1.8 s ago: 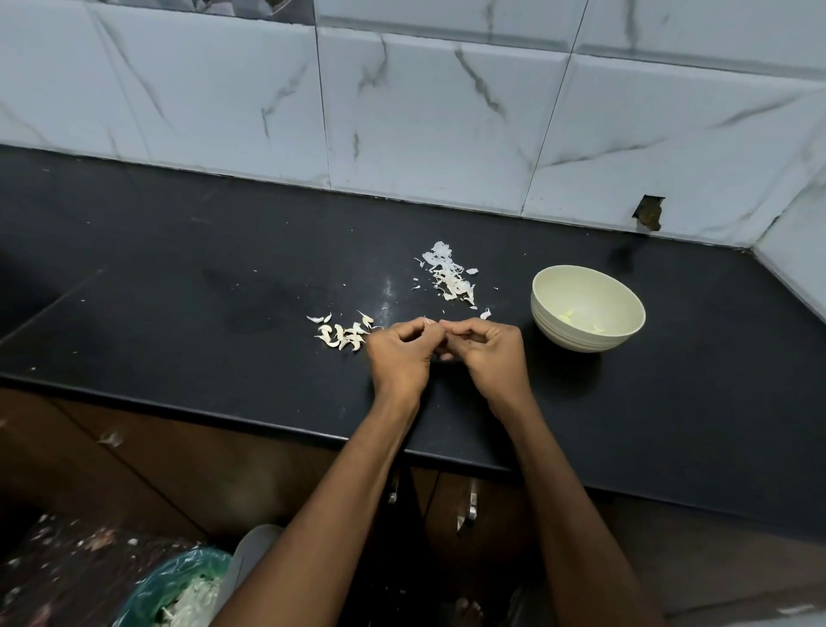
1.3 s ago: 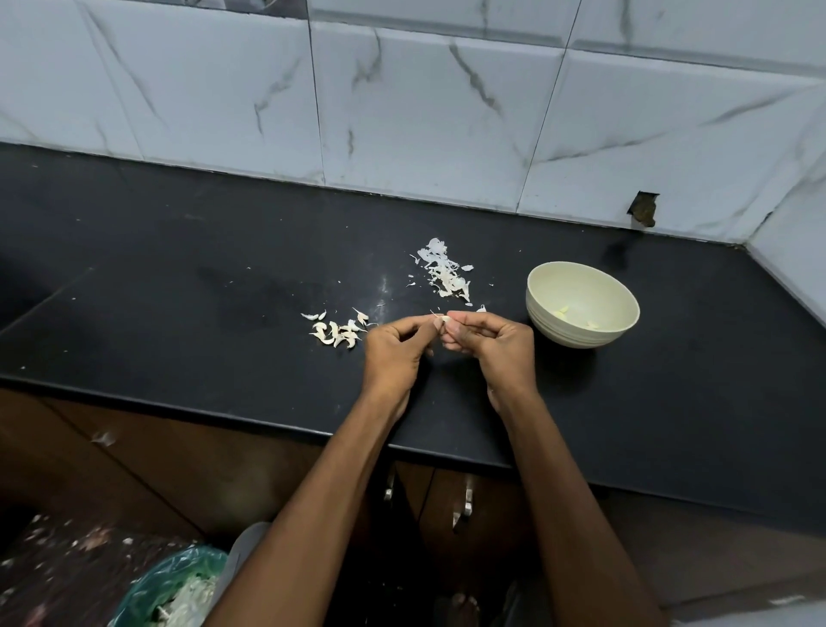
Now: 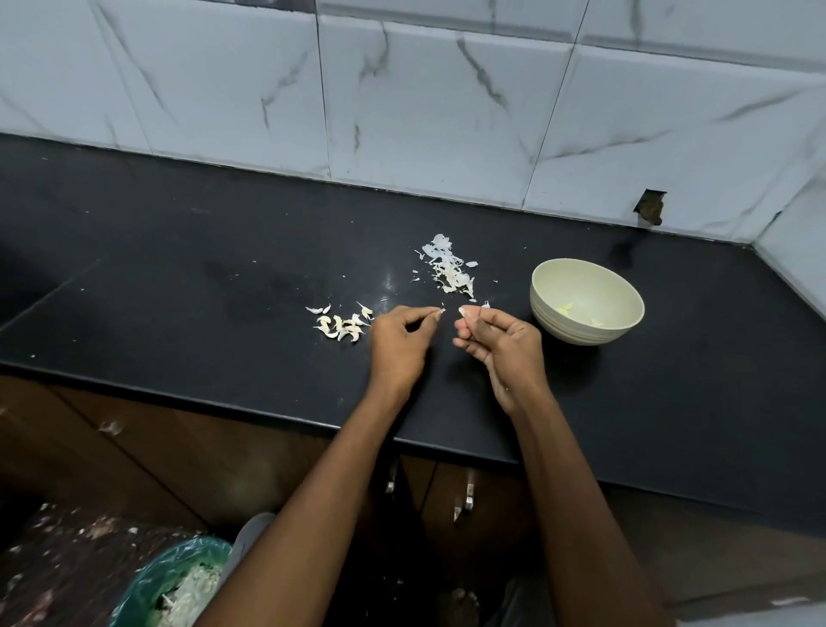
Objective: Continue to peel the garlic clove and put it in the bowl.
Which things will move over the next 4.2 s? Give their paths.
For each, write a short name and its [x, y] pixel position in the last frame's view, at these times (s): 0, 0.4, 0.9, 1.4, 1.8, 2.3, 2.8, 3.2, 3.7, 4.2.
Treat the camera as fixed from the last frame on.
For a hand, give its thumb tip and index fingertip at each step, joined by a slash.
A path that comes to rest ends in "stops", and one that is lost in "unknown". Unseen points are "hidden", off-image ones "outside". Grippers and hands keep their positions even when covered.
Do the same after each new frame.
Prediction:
garlic clove: [463, 312] [462, 311] [457, 306] [452, 309] stops
left hand: [434, 316]/[440, 310] [425, 316]/[426, 269] [451, 314]/[453, 308] [445, 315]/[448, 313] stops

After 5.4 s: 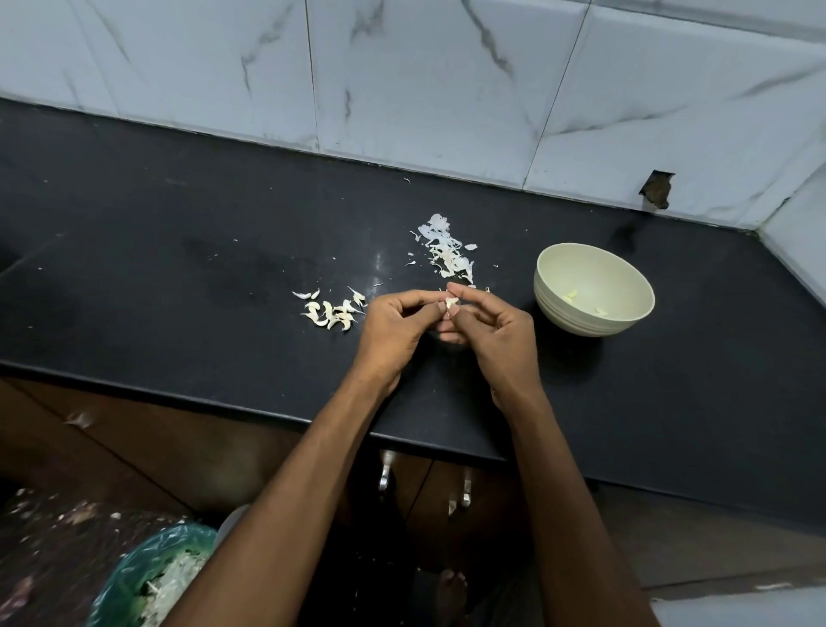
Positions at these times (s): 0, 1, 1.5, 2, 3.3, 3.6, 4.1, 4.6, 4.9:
right hand: [454, 312]/[451, 289] [464, 309]/[464, 297] [463, 310]/[465, 298] [462, 313]/[462, 302] [450, 316]/[449, 289] [451, 318]/[451, 295] [458, 314]/[454, 301] stops

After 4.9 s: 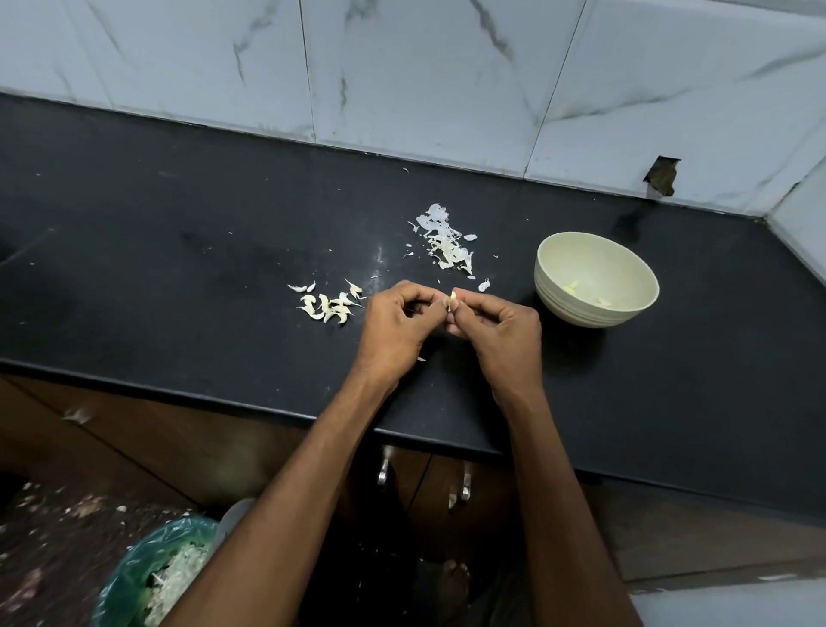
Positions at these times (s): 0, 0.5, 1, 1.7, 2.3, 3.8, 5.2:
garlic clove: [452, 297] [453, 299] [460, 296] [598, 254] hidden hidden hidden
piece of garlic skin: hidden [447, 305] [441, 291] [445, 278] [420, 261] hidden hidden
left hand: [445, 302]/[447, 304] [439, 304]/[441, 307] [428, 290]/[430, 294] [439, 271]/[441, 270] [411, 272]/[399, 237] [291, 286]/[295, 275] [307, 289]/[315, 276]
right hand: [453, 308]/[455, 291] [454, 305]/[454, 295] [463, 308]/[459, 290] [603, 255]/[595, 247] [425, 362]/[398, 381] [384, 294]/[356, 278] [343, 293]/[348, 285]

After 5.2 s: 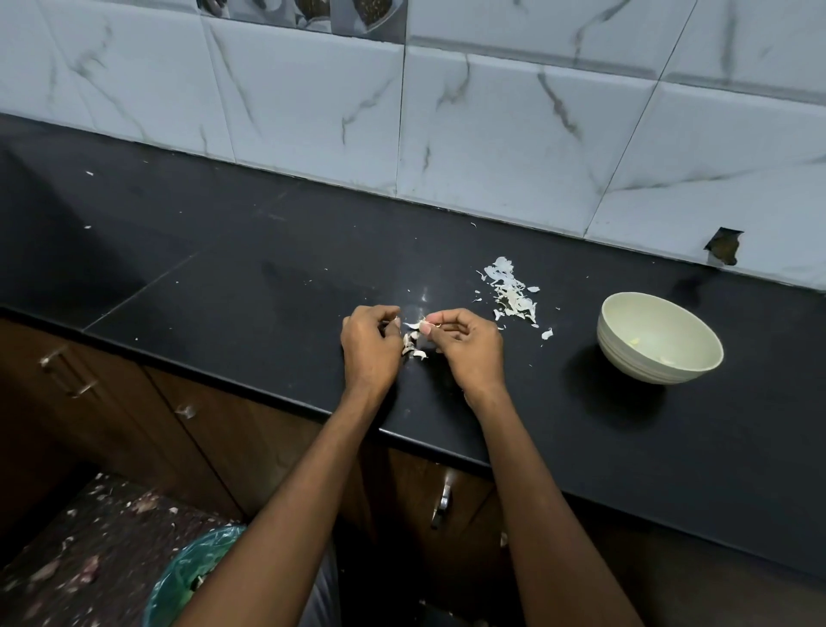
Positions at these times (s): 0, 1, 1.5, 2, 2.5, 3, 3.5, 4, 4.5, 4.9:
garlic clove: [421, 324] [521, 330] [513, 334] [513, 336] [508, 341] [510, 336] [507, 337] [520, 334] [512, 338] [511, 343]
left hand: [392, 323]/[399, 312] [499, 331]/[510, 332] [502, 334]/[505, 335] [503, 341]/[507, 338] [501, 348]/[510, 343] [502, 339]/[509, 339] [503, 341]/[507, 338] [504, 338]/[506, 336] [503, 342]/[503, 334] [502, 346]/[504, 341]
right hand: [423, 329]/[429, 322] [519, 339]/[521, 326] [512, 345]/[517, 335] [513, 345]/[516, 334] [509, 348]/[508, 342] [518, 343]/[512, 333] [520, 338]/[516, 330] [521, 343]/[518, 332] [519, 341]/[515, 331] [517, 346]/[513, 337]

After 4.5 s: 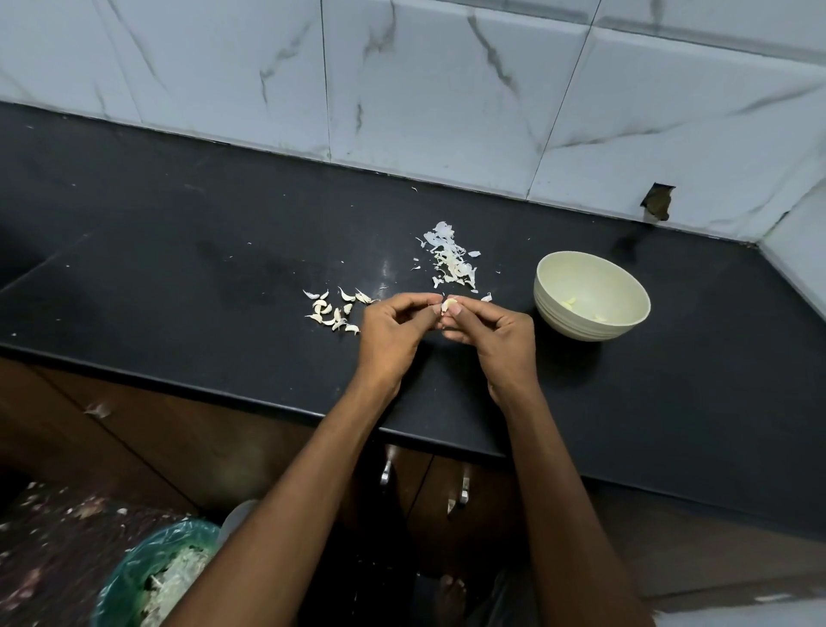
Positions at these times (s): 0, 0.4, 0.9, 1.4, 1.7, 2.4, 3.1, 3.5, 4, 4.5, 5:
left hand: [438, 310]/[438, 301] [436, 314]/[439, 308] [444, 316]/[443, 308] [438, 317]/[444, 310] [439, 316]/[442, 314] stops

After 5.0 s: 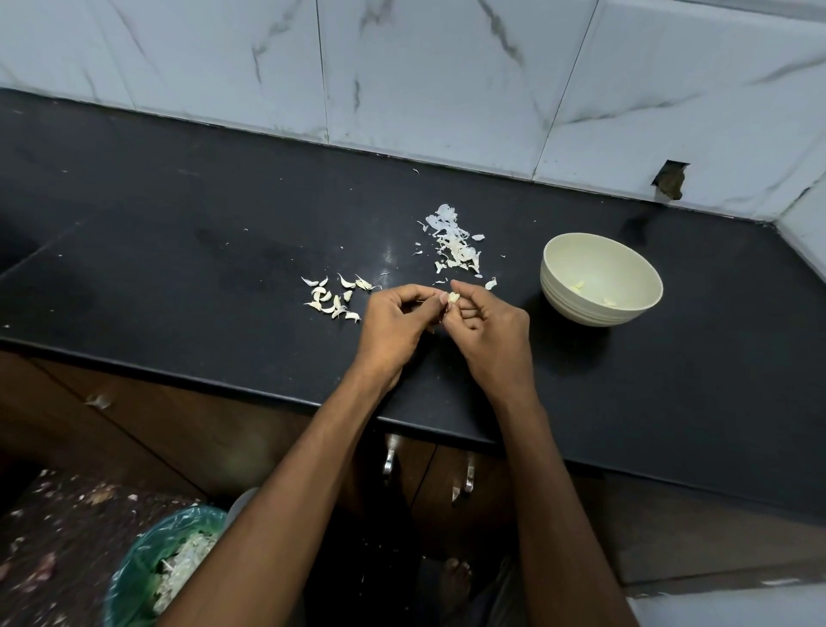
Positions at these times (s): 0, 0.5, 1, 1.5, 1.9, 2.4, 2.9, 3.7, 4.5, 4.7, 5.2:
garlic clove: [453, 297] [452, 301] [472, 297] [467, 295] [460, 296] [464, 298] [460, 301] [450, 300] [482, 298] [552, 264] hidden
piece of garlic skin: hidden hidden hidden hidden hidden hidden hidden hidden [444, 296] [448, 288] [459, 247]
left hand: [442, 299]/[445, 302] [440, 302]/[443, 305] [432, 293]/[435, 295] [437, 295]/[437, 294] [451, 301]/[449, 296] [460, 304]/[463, 289] [454, 305]/[460, 299] [444, 306]/[451, 301] [437, 300]/[442, 302] [441, 290]/[446, 294] [454, 250]/[460, 246]
right hand: [452, 307]/[451, 285] [452, 312]/[452, 285] [469, 307]/[463, 291] [475, 292]/[470, 287] [470, 299]/[466, 289] [472, 296]/[465, 295] [468, 296]/[462, 297] [453, 310]/[454, 289] [481, 307]/[490, 291] [549, 277]/[561, 265] [626, 295]/[614, 268]

